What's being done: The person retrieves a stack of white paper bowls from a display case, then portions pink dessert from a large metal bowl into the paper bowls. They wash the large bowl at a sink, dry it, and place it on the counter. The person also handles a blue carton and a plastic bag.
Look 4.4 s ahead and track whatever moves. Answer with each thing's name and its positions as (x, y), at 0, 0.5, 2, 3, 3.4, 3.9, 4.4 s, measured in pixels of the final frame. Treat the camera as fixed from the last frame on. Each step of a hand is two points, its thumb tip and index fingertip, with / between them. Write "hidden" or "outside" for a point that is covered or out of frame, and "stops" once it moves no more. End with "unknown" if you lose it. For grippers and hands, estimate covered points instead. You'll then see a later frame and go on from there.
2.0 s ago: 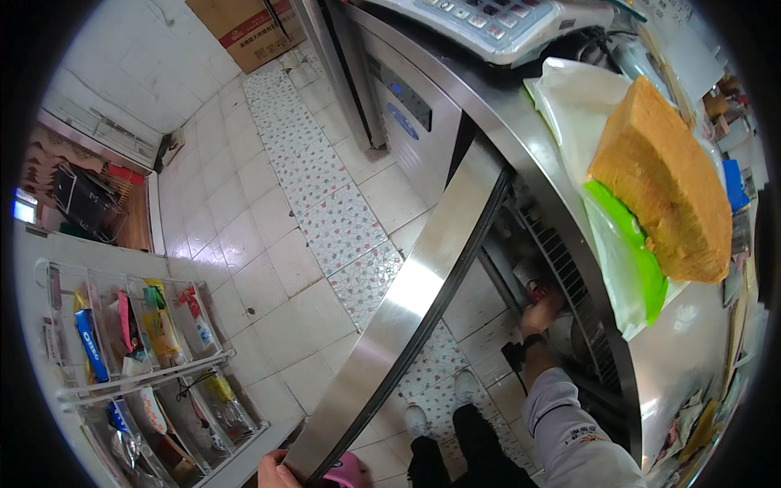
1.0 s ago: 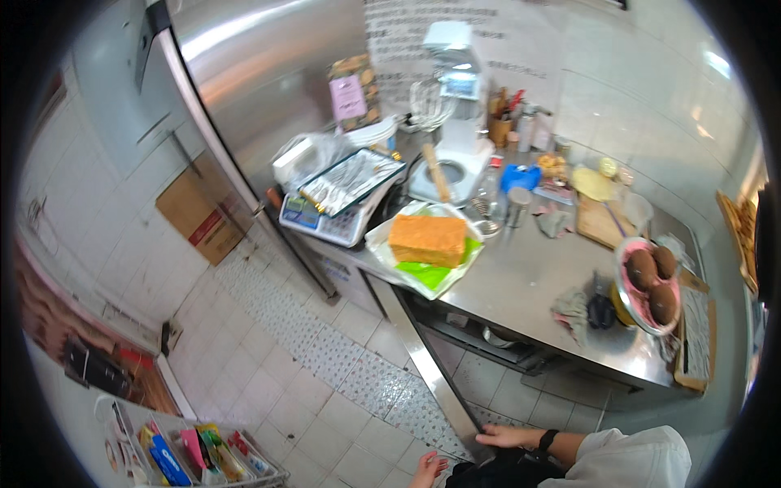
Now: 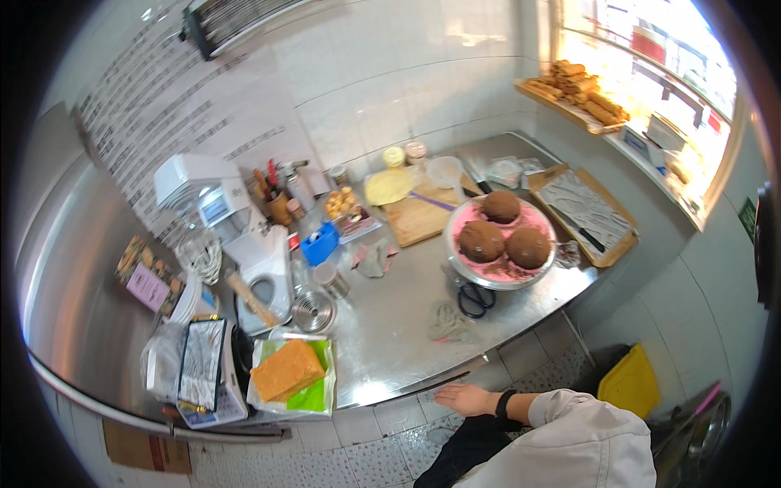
left hand: (372, 480)/(376, 471) outside/(355, 484) outside unknown
right hand: (458, 405)/(434, 394) (466, 449)/(459, 441) (254, 475)/(253, 473) unknown

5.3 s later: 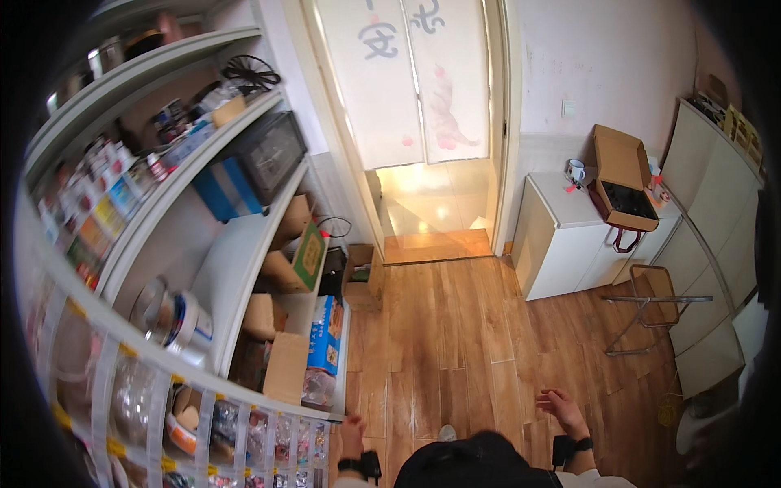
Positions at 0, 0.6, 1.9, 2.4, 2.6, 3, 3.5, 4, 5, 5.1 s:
white cabinet door with wooden inner face: hidden hidden (346, 130) (346, 130) (346, 130) (346, 130) (346, 130) (364, 141) (353, 127) (353, 127)
white cabinet door with wooden inner face: hidden hidden (302, 144) (302, 144) (302, 144) (302, 144) (302, 144) (302, 144) (302, 144) (325, 149)
left hand: (358, 419)/(360, 416) (379, 232)/(382, 222) (368, 129)/(366, 130) (360, 114)/(362, 114) (341, 121)/(341, 122) (321, 126)/(321, 127) (319, 133)/(318, 131) (333, 133)/(332, 130) stops
right hand: (551, 391)/(542, 393) (483, 175)/(478, 177) (412, 116)/(410, 119) (407, 113)/(405, 114) (385, 121)/(384, 121) (341, 119)/(339, 120) (356, 144)/(353, 148) (364, 159)/(358, 162) (341, 134)/(343, 134) (339, 136)/(340, 135)

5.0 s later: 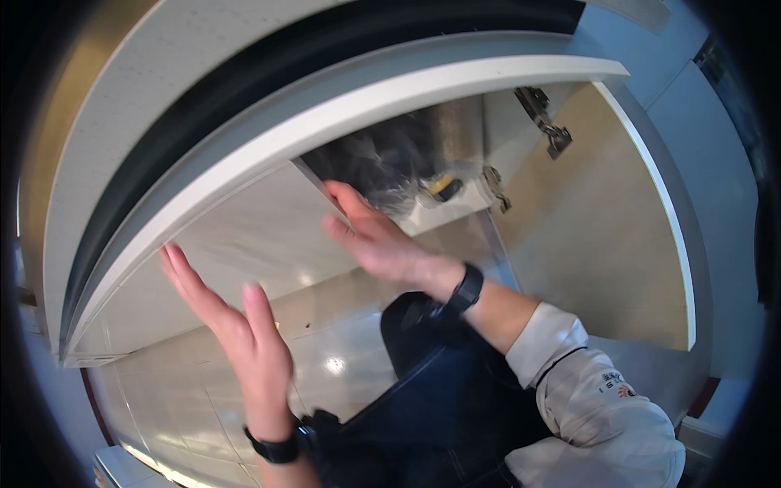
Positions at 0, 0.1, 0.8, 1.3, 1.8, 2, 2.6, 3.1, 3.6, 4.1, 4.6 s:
white cabinet door with wooden inner face: (592, 226) (592, 226) (592, 226) (592, 226) (592, 226) (592, 226) (592, 226) (592, 226) (592, 226) (570, 210) (496, 155)
white cabinet door with wooden inner face: (262, 238) (238, 255) (222, 376) (204, 377) (203, 378) (193, 372) (193, 372) (193, 372) (193, 372) (193, 372) (194, 357)
plastic bag of clear lids: hidden hidden hidden hidden hidden (450, 96) (502, 245) (417, 351) (315, 430) outside hidden
bagged stack of white paper bowls: hidden hidden hidden hidden hidden hidden (393, 204) (329, 310) (339, 398) hidden hidden
left hand: (251, 282)/(171, 245) (267, 348)/(185, 307) outside/(215, 481) (229, 485)/(219, 465) (216, 481)/(209, 464) outside (331, 265)/(354, 235) (293, 386)/(284, 349) (298, 453)/(283, 426) outside unknown
right hand: (335, 223)/(332, 184) (332, 267)/(323, 218) (298, 112)/(291, 80) (318, 51)/(320, 37) (413, 47)/(405, 36) (469, 59)/(456, 42) (592, 246)/(587, 229) (513, 399)/(490, 411) (426, 485)/(414, 481) (637, 228)/(634, 229) (199, 478)/(177, 444)

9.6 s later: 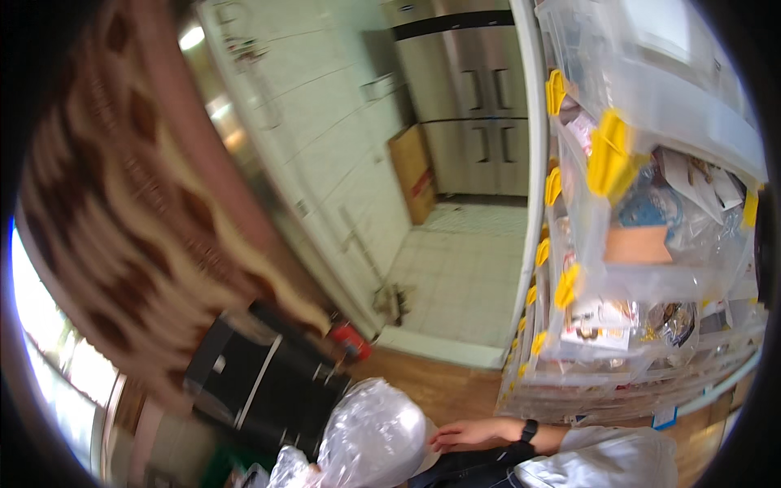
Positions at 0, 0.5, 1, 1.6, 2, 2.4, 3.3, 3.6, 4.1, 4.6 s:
plastic bag of clear lids: (366, 439) (373, 253) (447, 172) (533, 124) (576, 85) (593, 62) (584, 70) (581, 75) stops
bagged stack of white paper bowls: hidden hidden hidden hidden (581, 116) (594, 77) (593, 86) (593, 94) (590, 93) (588, 101)
left hand: (331, 455)/(335, 446) (364, 258)/(371, 258) (429, 182)/(435, 184) (523, 145)/(528, 149) (560, 103)/(565, 104) (578, 56)/(583, 54) (567, 66)/(566, 66) (569, 79)/(560, 80) (575, 87)/(567, 81) (575, 92)/(569, 84)
right hand: (442, 441)/(433, 446) (449, 316)/(445, 317) (454, 221)/(470, 207) (532, 162)/(551, 161) (584, 115)/(595, 112) (603, 71)/(606, 67) (589, 75)/(586, 72) (586, 90)/(583, 88) (583, 96)/(582, 93) (593, 107)/(594, 100)

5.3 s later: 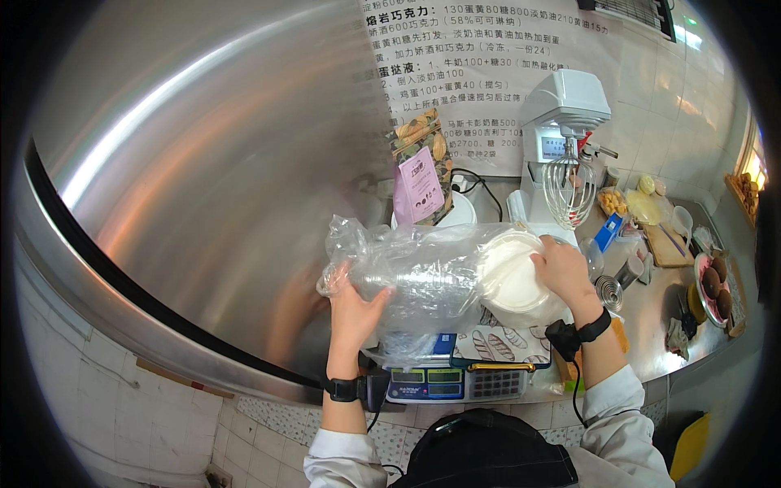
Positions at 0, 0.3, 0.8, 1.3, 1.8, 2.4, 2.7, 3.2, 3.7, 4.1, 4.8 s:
plastic bag of clear lids: (409, 274) (416, 269) (449, 281) (425, 270) (382, 200) (410, 234) (366, 196) stops
bagged stack of white paper bowls: (512, 274) (536, 257) (532, 273) (516, 278) (502, 281) (514, 279) (508, 279) (483, 284) (496, 285) (509, 278) (509, 278)
small stack of white paper bowls: hidden hidden hidden hidden hidden hidden hidden hidden (447, 267) (423, 267) (451, 264)
left hand: (386, 290)/(349, 260) (408, 296)/(370, 258) (428, 280)/(431, 251) (364, 264)/(364, 241) (324, 171)/(321, 166) (379, 250)/(376, 237) (410, 267)/(417, 262) (449, 278)/(435, 260) (409, 238)/(405, 229) (395, 244)/(394, 231) (415, 265)/(406, 233)
right hand: (533, 257)/(541, 238) (443, 270)/(419, 247) (544, 277)/(546, 241) (533, 316)/(548, 262) (539, 305)/(534, 286) (521, 315)/(525, 313) (518, 327)/(545, 285) (519, 322)/(520, 321) (526, 326)/(528, 319) (448, 298)/(444, 276) (522, 338)/(552, 246)

